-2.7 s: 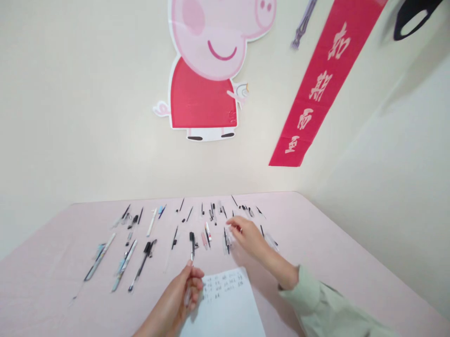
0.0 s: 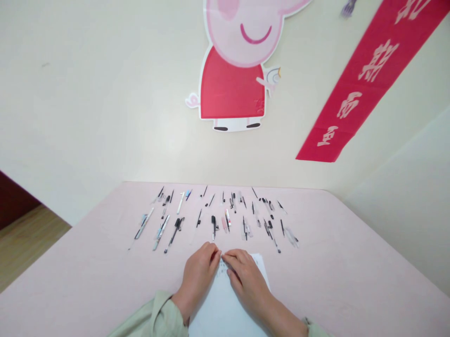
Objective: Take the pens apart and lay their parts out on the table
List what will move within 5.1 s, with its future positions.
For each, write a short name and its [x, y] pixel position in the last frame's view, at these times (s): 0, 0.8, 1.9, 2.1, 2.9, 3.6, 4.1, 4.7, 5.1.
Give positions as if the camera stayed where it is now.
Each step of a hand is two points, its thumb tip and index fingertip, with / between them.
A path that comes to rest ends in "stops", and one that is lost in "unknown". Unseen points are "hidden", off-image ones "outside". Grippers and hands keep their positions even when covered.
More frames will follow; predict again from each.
clear pen barrel with black grip: [214, 229] [214, 230] [202, 236] [200, 246] [201, 249] [201, 240] [207, 233] [202, 231] [202, 230]
white sheet of paper with writing: [224, 307] [224, 307] [232, 304] [231, 302] [217, 299] [206, 299] [210, 295] [211, 285] [211, 285]
left hand: [218, 253]/[217, 261] [214, 234]/[210, 235] [204, 240]/[200, 243] [197, 254]/[195, 257] [197, 256]/[196, 259] [200, 248]/[198, 251] [208, 235]/[206, 231] [203, 232]/[204, 232] [203, 232]/[204, 232]
right hand: [232, 272]/[219, 258] [232, 272]/[221, 264] [233, 249]/[230, 248] [253, 255]/[248, 253] [254, 255]/[247, 256] [224, 272]/[216, 264] [224, 252]/[218, 252] [220, 220]/[218, 218] [217, 231]/[214, 231]

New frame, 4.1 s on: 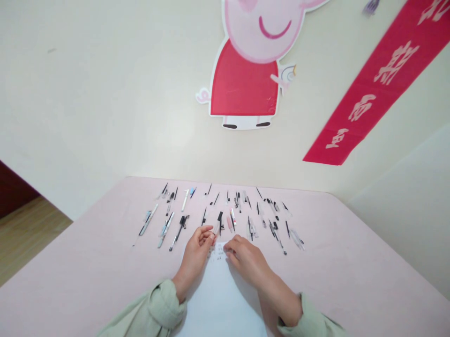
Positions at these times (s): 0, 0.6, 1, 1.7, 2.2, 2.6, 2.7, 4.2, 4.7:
black ink refill: [220, 227] [220, 227] [220, 221] [219, 226] [237, 225] [242, 200] [243, 199] [217, 227] [217, 227]
white sheet of paper with writing: [219, 295] [222, 285] stops
right hand: [230, 251]/[224, 251] [226, 219]/[223, 217] [223, 230]/[220, 230] [218, 214]/[218, 214] [230, 209]/[231, 211] [232, 206]/[230, 199] [233, 203]/[230, 200] [234, 221]/[232, 224] [229, 229]/[228, 229]

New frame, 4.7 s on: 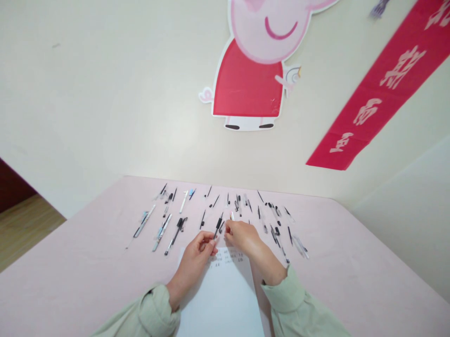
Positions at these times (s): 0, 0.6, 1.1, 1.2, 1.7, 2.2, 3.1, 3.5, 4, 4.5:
small clear pen tip cone: hidden hidden hidden hidden hidden [235, 209] [228, 215] stops
right hand: [229, 233]/[228, 233] [231, 241]/[229, 234] [232, 238]/[229, 236] [231, 239]/[227, 235] [231, 242]/[227, 237] [235, 213]/[235, 211] [228, 215]/[225, 213] [227, 218]/[224, 217] [226, 215]/[228, 219] [227, 219]/[226, 219]

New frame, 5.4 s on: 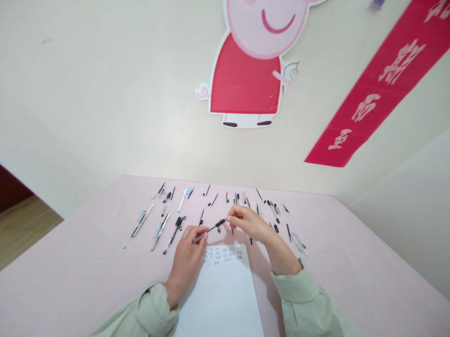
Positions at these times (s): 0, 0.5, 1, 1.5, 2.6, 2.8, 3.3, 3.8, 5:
clear pen cap with black clip: [219, 229] [219, 229] [219, 229] [220, 227] [226, 212] [223, 215] [223, 216] [222, 219] [210, 229]
small clear pen tip cone: [227, 219] [228, 221] [228, 219] [217, 214] [219, 216] hidden hidden hidden hidden
left hand: [206, 235]/[208, 232] [206, 235]/[209, 234] [209, 238]/[211, 237] [211, 236]/[211, 239] [212, 238]/[212, 240] [213, 239]/[213, 241] [213, 240]/[214, 242] [214, 240]/[214, 242] [210, 232]/[211, 235]
right hand: [227, 219]/[230, 224] [227, 220]/[233, 226] [225, 217]/[233, 225] [225, 225]/[220, 225] [224, 210]/[231, 211] [226, 208]/[230, 211] [225, 208]/[226, 204] [223, 210]/[225, 208] [214, 225]/[210, 223]

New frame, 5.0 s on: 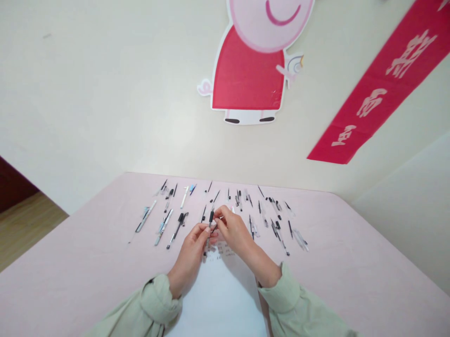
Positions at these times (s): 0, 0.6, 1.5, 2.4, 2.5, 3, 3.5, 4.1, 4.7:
clear pen barrel with black grip: [210, 232] [214, 239] [256, 258] stops
clear pen cap with black clip: [212, 225] [214, 230] [217, 238] stops
left hand: [212, 228]/[213, 230] [211, 229]/[214, 235] [216, 238]/[219, 234] stops
right hand: [217, 221]/[212, 219] [219, 221]/[210, 215] [240, 255]/[243, 259] [240, 256]/[243, 262] [240, 256]/[243, 262] stops

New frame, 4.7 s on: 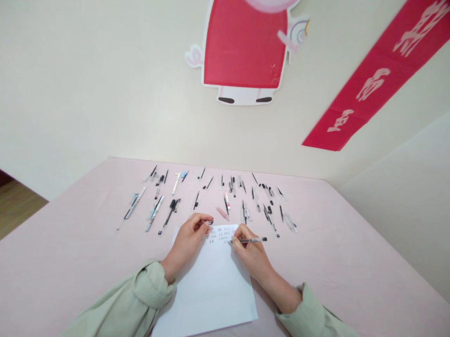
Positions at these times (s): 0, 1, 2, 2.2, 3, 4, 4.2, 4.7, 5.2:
clear pen barrel with black grip: [248, 241] [245, 248] [241, 232] [240, 232] [229, 229] [311, 201] [309, 194] [307, 191] [307, 191]
clear pen cap with black clip: [209, 223] [216, 231] [219, 236] [220, 238] [212, 231] [306, 190] [302, 185] stops
left hand: [209, 224]/[212, 220] [218, 233]/[218, 230] [220, 239]/[226, 238] [222, 240]/[225, 241] [218, 233]/[220, 233] [220, 231]/[220, 235] [220, 230]/[220, 237] stops
right hand: [236, 240]/[238, 244] [232, 235]/[224, 228] [234, 229]/[236, 235] [234, 228]/[236, 236] [243, 223]/[240, 228] [315, 205]/[314, 207] [312, 198]/[312, 200] [307, 193]/[310, 192] [281, 194]/[283, 192]

